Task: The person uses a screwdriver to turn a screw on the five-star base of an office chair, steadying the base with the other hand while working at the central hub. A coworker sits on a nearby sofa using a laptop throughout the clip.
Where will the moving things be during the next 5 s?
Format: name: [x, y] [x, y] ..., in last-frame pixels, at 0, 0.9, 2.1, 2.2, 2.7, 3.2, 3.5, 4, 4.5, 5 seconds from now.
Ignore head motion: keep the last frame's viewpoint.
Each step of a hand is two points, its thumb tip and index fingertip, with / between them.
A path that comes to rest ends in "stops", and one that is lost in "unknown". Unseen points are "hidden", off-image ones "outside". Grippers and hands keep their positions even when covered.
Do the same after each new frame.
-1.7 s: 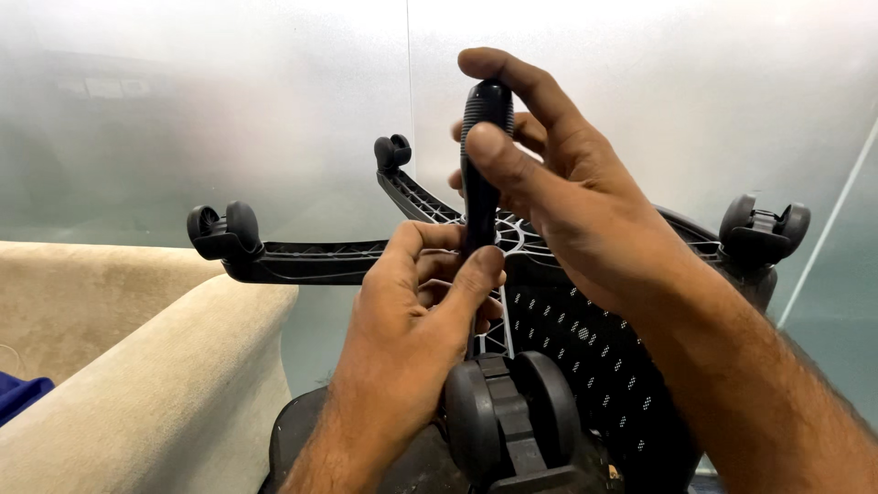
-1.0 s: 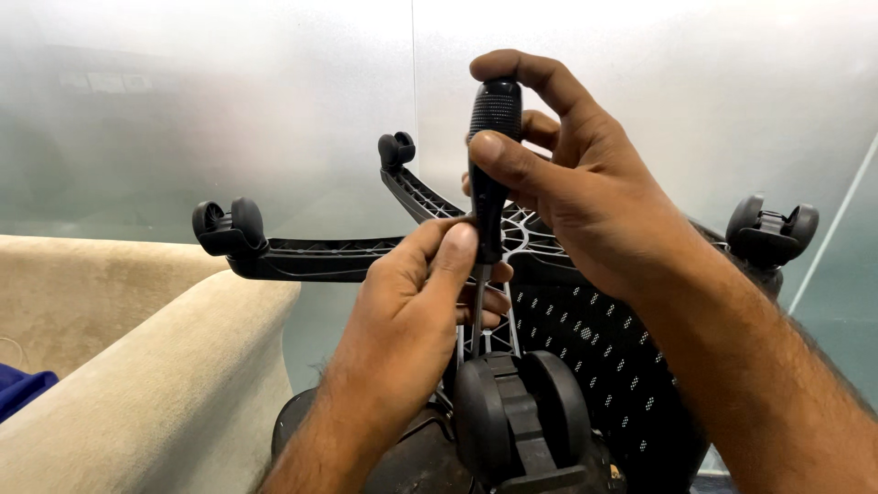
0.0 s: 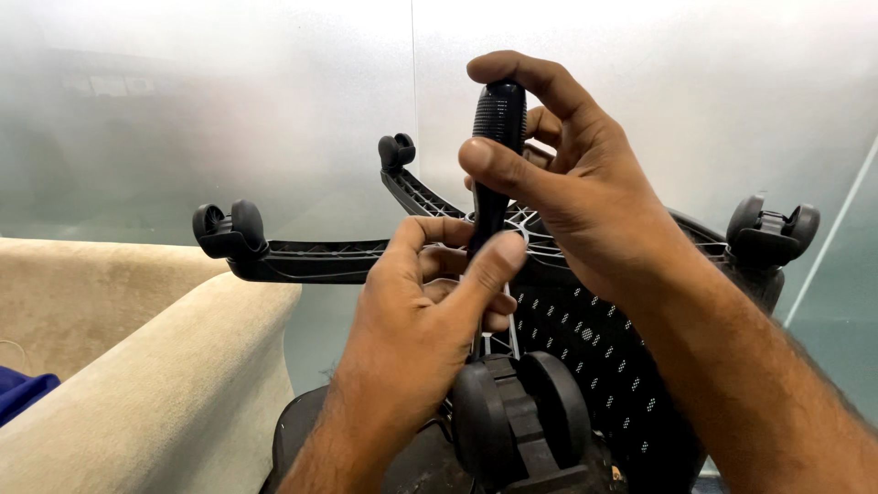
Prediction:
black-handled screwdriver: [491, 210] [502, 171] [511, 211] [508, 208] [507, 211] [515, 209] [506, 208] stops
left hand: [497, 249]/[477, 261] [517, 205]/[530, 216] [520, 233]/[513, 242] [507, 229]/[524, 261] [502, 234]/[522, 243] [507, 240]/[524, 253] [532, 251]/[506, 250] [526, 237]/[508, 246] [527, 237]/[514, 247] [518, 231]/[509, 240]
right hand: [475, 164]/[471, 78] [508, 105]/[499, 5] [489, 163]/[492, 79] [523, 135]/[497, 79] [531, 127]/[498, 75] [520, 136]/[502, 80] [515, 143]/[498, 82] [507, 146]/[501, 79] [514, 139]/[500, 79] [532, 127]/[503, 77]

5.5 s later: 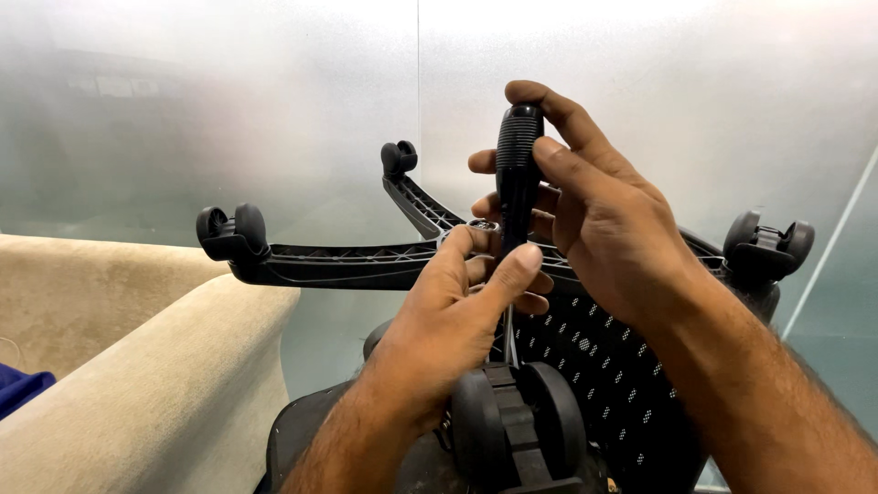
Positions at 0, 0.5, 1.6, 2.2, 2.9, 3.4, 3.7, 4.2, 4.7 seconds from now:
left hand: [530, 240]/[526, 250] [520, 239]/[528, 252] [503, 240]/[540, 264] [507, 249]/[518, 269] [517, 251]/[529, 264] [518, 245]/[523, 262] [515, 246]/[526, 269] [531, 245]/[535, 261] [527, 253]/[527, 270]
right hand: [555, 144]/[516, 98] [545, 148]/[515, 95] [528, 152]/[527, 95] [548, 149]/[521, 100] [518, 165]/[523, 100] [536, 148]/[523, 102] [557, 137]/[517, 97] [539, 154]/[525, 107] [521, 171]/[529, 102]

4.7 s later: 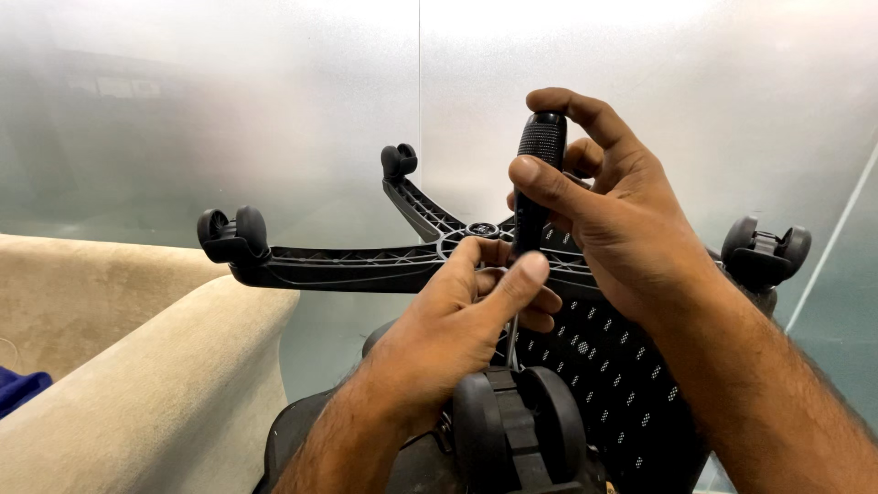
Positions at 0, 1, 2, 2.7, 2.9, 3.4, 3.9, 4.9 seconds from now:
black-handled screwdriver: [530, 228] [522, 222] [530, 224] [525, 226] [534, 220] [538, 197] [512, 225] [457, 226]
left hand: [527, 256]/[527, 273] [521, 255]/[519, 269] [528, 247]/[527, 258] [515, 248]/[528, 255] [493, 233]/[522, 258] [516, 354]/[459, 275] [482, 371]/[430, 354] [455, 446]/[450, 417]
right hand: [522, 174]/[530, 105] [548, 143]/[518, 103] [525, 159]/[520, 108] [527, 173]/[522, 92] [547, 169]/[539, 84] [551, 144]/[562, 53] [507, 178]/[519, 85] [462, 140]/[440, 106]

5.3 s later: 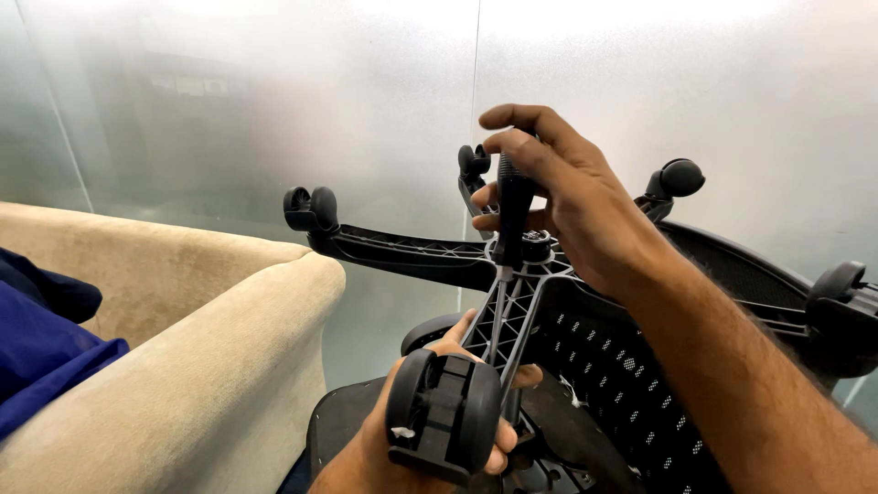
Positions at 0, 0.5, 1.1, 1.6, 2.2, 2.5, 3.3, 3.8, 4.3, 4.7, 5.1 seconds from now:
black-handled screwdriver: [512, 233] [522, 232] [511, 238] [516, 234] [524, 235] [507, 231] [535, 234] stops
left hand: [446, 357]/[494, 341] [471, 354]/[516, 338] [450, 357]/[493, 322] [436, 332]/[508, 336] [447, 351]/[489, 314] [425, 345]/[495, 315] [437, 348]/[499, 317] [452, 335]/[522, 360] [443, 349]/[503, 327] [454, 350]/[510, 336] [441, 355]/[492, 317]
right hand: [507, 145]/[486, 124] [516, 147]/[499, 118] [526, 137]/[497, 120] [500, 138]/[495, 114] [503, 146]/[512, 144] [524, 151]/[498, 103] [505, 158]/[513, 130] [509, 174]/[516, 133] [508, 175]/[516, 131] [523, 180]/[526, 117] [551, 165]/[533, 98]

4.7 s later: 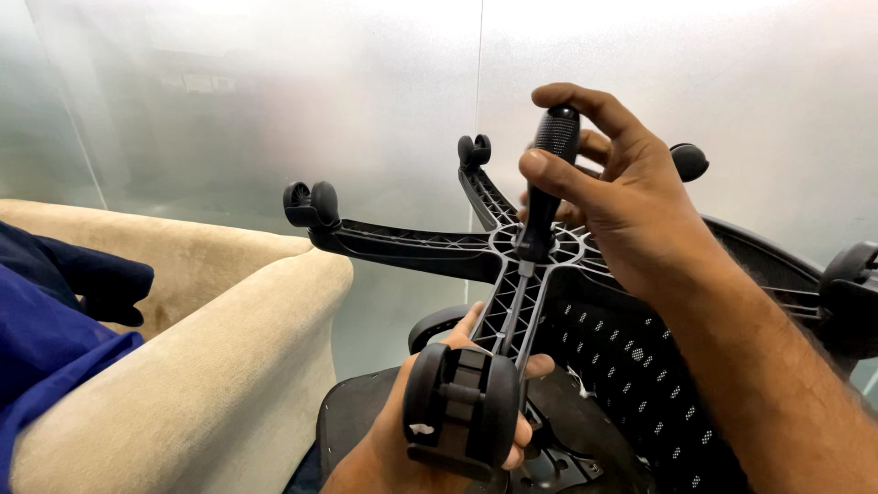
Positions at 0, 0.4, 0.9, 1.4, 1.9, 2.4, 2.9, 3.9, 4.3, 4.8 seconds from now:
black-handled screwdriver: [539, 222] [542, 223] [528, 222] [522, 227] [522, 228] [524, 227] [529, 230] [524, 232] stops
left hand: [462, 342]/[519, 327] [450, 346]/[501, 308] [493, 338]/[464, 329] [522, 349]/[531, 344] [523, 351]/[518, 351] [517, 346]/[518, 355] [517, 348]/[515, 348] [516, 354]/[516, 356] [513, 349]/[506, 355] [514, 342]/[509, 348]
right hand: [533, 167]/[536, 103] [563, 150]/[544, 82] [541, 145]/[520, 90] [534, 144]/[515, 95] [530, 143]/[510, 104] [539, 137]/[509, 102] [523, 164]/[520, 114] [511, 164]/[509, 128] [513, 168]/[507, 120] [528, 163]/[508, 106]

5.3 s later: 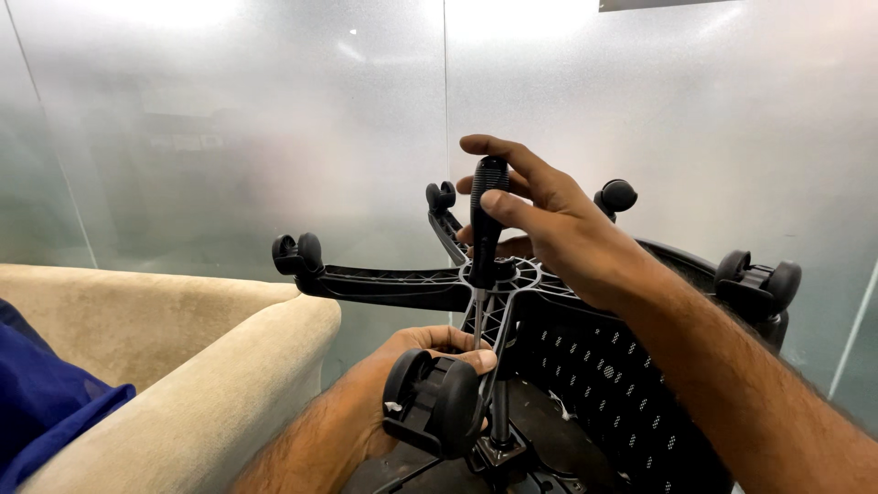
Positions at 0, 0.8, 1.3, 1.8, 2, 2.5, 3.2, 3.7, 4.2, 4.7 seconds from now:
black-handled screwdriver: [483, 255] [490, 224] [475, 252] [471, 248] [471, 242] [474, 244] [469, 241] [464, 239] [467, 240] [471, 241]
left hand: [485, 353]/[479, 362] [501, 359]/[467, 310] [493, 289]/[475, 281] [487, 272]/[467, 278] [482, 263]/[470, 281] [483, 267]/[467, 283] [482, 238]/[500, 261] [474, 242]/[485, 264] [483, 254]/[477, 270] [482, 255]/[484, 265]
right hand: [482, 192]/[471, 148] [495, 174]/[487, 104] [457, 223]/[455, 161] [460, 211]/[454, 159] [467, 200]/[453, 146] [459, 213]/[453, 154] [474, 199]/[455, 143] [470, 201]/[448, 139] [456, 206]/[441, 143] [470, 209]/[456, 143]

